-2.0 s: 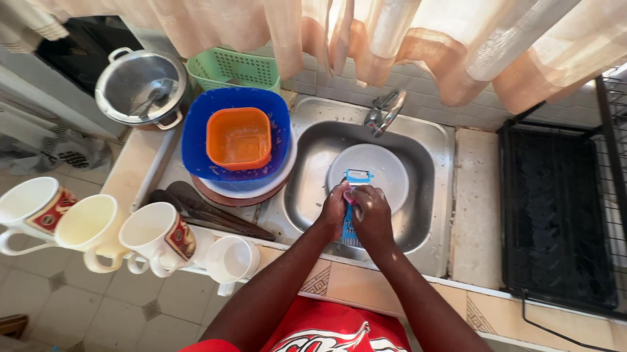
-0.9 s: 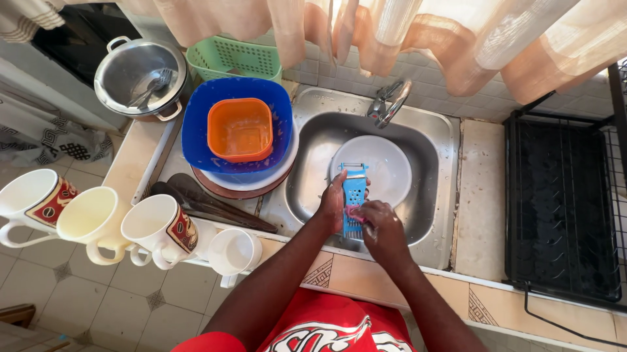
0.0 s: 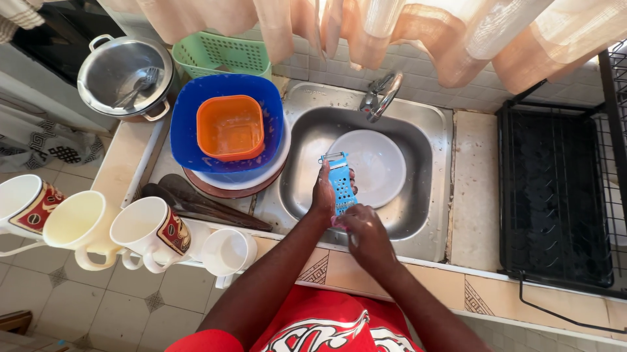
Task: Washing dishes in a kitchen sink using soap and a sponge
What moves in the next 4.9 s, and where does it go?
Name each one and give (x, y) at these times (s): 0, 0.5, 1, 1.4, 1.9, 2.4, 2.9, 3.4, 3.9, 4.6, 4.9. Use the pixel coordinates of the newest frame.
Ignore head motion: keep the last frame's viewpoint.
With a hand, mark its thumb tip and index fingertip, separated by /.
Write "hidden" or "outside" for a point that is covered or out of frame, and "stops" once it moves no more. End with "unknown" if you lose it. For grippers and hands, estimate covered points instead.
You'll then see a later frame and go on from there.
blue plastic grater-peeler: (341, 188) (343, 190) (344, 192) (344, 191) (355, 198) (351, 199) (354, 197) (358, 201) (360, 202) (354, 191) (351, 191)
pink scouring sponge: (339, 222) (383, 208) (354, 212) (359, 211) (394, 177) (354, 177) (437, 175) (377, 174) (387, 173) (356, 205) (352, 226)
left hand: (322, 154)/(352, 170) (322, 156)/(350, 170) (327, 157)/(355, 174) (328, 155)/(356, 173) (339, 164)/(361, 160) (359, 158)/(388, 168) (346, 165)/(369, 178) (357, 171)/(371, 194) (358, 180)/(374, 183) (351, 167)/(355, 159) (348, 167)/(345, 157)
right hand: (350, 228)/(337, 226) (392, 216)/(380, 209) (365, 221)/(353, 215) (366, 218)/(355, 215) (397, 183)/(387, 176) (360, 187)/(355, 183) (436, 180)/(435, 175) (378, 177)/(373, 173) (387, 170)/(384, 169) (353, 206)/(351, 205) (357, 232)/(353, 233)

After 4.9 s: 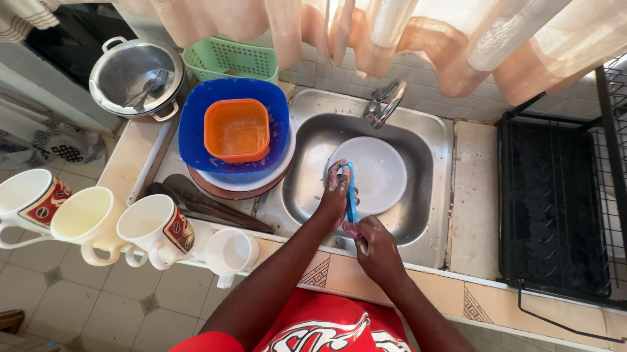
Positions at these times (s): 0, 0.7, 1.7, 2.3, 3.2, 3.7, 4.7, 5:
pink scouring sponge: (352, 230) (391, 219) (381, 196) (373, 195) (370, 207) (416, 210) (371, 224) (377, 232)
left hand: (348, 172)/(345, 162) (340, 166)/(358, 169) (359, 172)/(371, 189) (361, 176)/(372, 188) (349, 171)/(368, 183) (350, 171)/(365, 175) (356, 181)/(357, 176) (361, 184)/(362, 178)
right hand: (356, 236)/(353, 237) (392, 208)/(389, 195) (371, 187)/(371, 182) (364, 191)/(365, 189) (361, 205)/(360, 207) (413, 198)/(414, 198) (364, 210)/(366, 214) (370, 218)/(372, 223)

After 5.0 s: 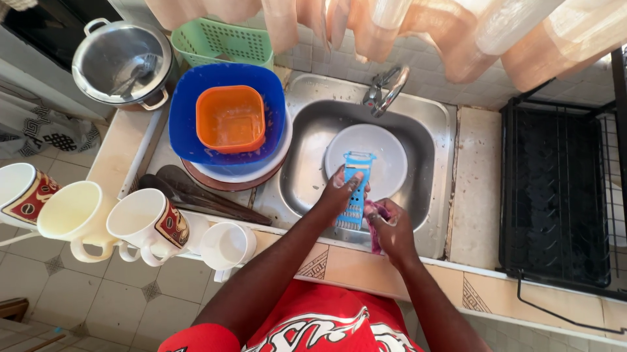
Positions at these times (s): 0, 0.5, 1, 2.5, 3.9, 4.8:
pink scouring sponge: (375, 223) (375, 225) (376, 224) (385, 209) (386, 223) (385, 212)
left hand: (360, 174)/(360, 167) (357, 171)/(358, 169) (347, 165)/(349, 165) (369, 172)/(373, 176) (356, 168)/(375, 164) (373, 177)/(376, 178)
right hand: (368, 209)/(370, 214) (365, 217)/(365, 215) (367, 218)/(366, 216) (376, 188)/(371, 188) (375, 211)/(367, 206) (379, 190)/(374, 193)

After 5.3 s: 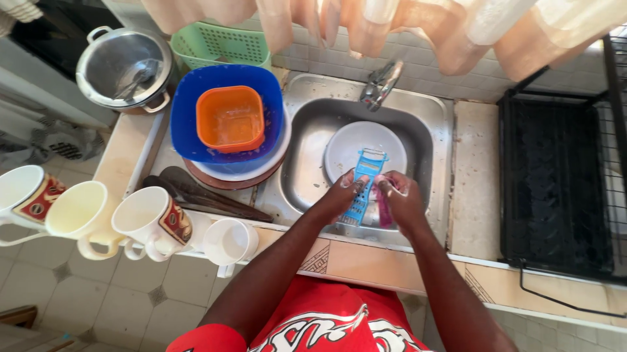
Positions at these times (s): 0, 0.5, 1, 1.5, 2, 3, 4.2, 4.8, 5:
blue plastic grater-peeler: (362, 187) (363, 187) (361, 186) (355, 180) (352, 180) (362, 184) (362, 184) (357, 167) (358, 167)
pink scouring sponge: (383, 201) (384, 205) (381, 218) (376, 224) (372, 226) (378, 200) (383, 215) (385, 194) (384, 165)
left hand: (370, 177)/(374, 173) (371, 177)/(375, 175) (370, 175)/(374, 174) (361, 169)/(366, 171) (357, 167)/(359, 169) (369, 173)/(373, 169) (367, 171)/(369, 172) (346, 160)/(358, 155) (347, 164)/(360, 159)
right hand: (381, 181)/(376, 185) (382, 181)/(376, 186) (374, 200)/(367, 201) (370, 211)/(363, 211) (366, 208)/(358, 208) (378, 176)/(371, 181) (374, 200)/(368, 199) (379, 194)/(373, 179) (377, 163)/(374, 152)

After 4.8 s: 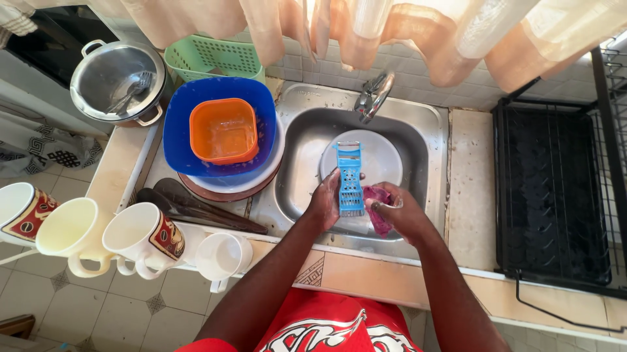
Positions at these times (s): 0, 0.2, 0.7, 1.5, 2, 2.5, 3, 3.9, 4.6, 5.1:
blue plastic grater-peeler: (350, 179) (351, 180) (357, 186) (357, 187) (353, 183) (335, 177) (346, 178) (340, 167) (339, 168) (249, 138)
pink scouring sponge: (377, 207) (375, 178) (371, 167) (374, 170) (399, 187) (383, 207) (344, 189) (327, 196) (355, 220) (295, 170)
left hand: (338, 172)/(351, 167) (340, 176)/(352, 170) (352, 181)/(361, 172) (354, 181)/(367, 177) (346, 178)/(360, 179) (333, 170)/(347, 165) (341, 174)/(354, 176) (320, 164)/(343, 170) (312, 163)/(350, 167) (314, 175)/(322, 174)
right hand: (371, 207)/(365, 192) (368, 176)/(365, 165) (364, 164)/(365, 163) (368, 169)/(373, 168) (393, 172)/(396, 170) (388, 201)/(387, 185) (335, 186)/(344, 186) (325, 189)/(334, 192) (344, 196)/(340, 196) (276, 139)/(273, 137)

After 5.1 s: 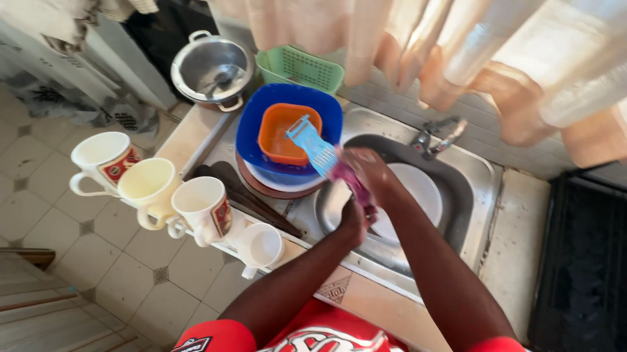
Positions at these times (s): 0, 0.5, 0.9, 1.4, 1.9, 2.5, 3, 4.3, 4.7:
blue plastic grater-peeler: (313, 146) (301, 141) stops
pink scouring sponge: (355, 186) (432, 218) (438, 227) (413, 261) (413, 248) (406, 251) (419, 253) (381, 234) (393, 224)
small clear plastic cup: (392, 247) (392, 247) (392, 247) (392, 247) (394, 220) (371, 206) (400, 209) (376, 221) (388, 221)
left hand: (360, 196)/(368, 197) (349, 191)/(351, 195) (358, 195)/(361, 198) (374, 202)/(372, 206) (388, 199)/(371, 200) (358, 188)/(368, 191) (408, 218)/(402, 186) (376, 202)/(373, 203) (385, 199)/(374, 193)
right hand: (347, 153)/(342, 150) (428, 197)/(429, 199) (435, 214)/(437, 212) (396, 250)/(400, 251) (402, 227)/(416, 226) (400, 236)/(409, 237) (416, 247)/(430, 233) (369, 249)/(369, 240) (383, 222)/(384, 210)

